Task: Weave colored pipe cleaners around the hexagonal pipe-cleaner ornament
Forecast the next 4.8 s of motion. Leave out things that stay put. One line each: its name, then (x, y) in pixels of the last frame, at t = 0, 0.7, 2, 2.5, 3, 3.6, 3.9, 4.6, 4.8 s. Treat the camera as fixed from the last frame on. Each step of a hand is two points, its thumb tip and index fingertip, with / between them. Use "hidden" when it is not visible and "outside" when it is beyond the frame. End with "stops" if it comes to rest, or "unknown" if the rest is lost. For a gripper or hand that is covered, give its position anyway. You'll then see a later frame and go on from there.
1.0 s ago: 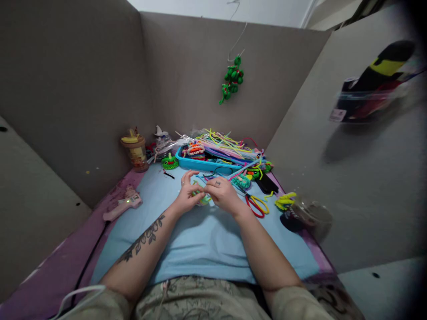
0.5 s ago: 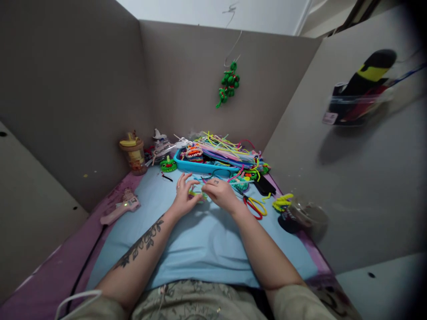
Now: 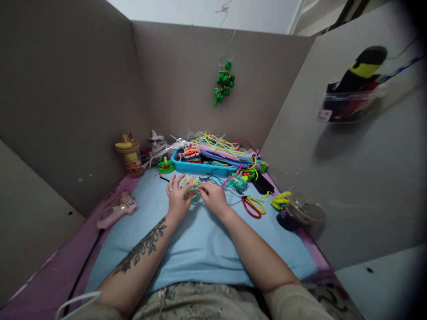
pastel striped pipe-cleaner ornament: (191, 186) (195, 190) (201, 187) (204, 176) (201, 176) (195, 187) (194, 192) stops
left hand: (192, 190)/(193, 185) (196, 192)/(199, 191) (192, 193)/(197, 182) (193, 187)/(185, 180) (194, 186)/(186, 179) (199, 202)/(195, 177) (200, 206)/(197, 179) (199, 202)/(196, 181) (199, 202)/(196, 181)
right hand: (200, 189)/(197, 191) (202, 192)/(198, 191) (208, 191)/(210, 195) (212, 181)/(210, 186) (210, 183)/(207, 188) (201, 196)/(202, 196) (198, 200)/(200, 201) (220, 182)/(215, 182) (234, 176)/(230, 173)

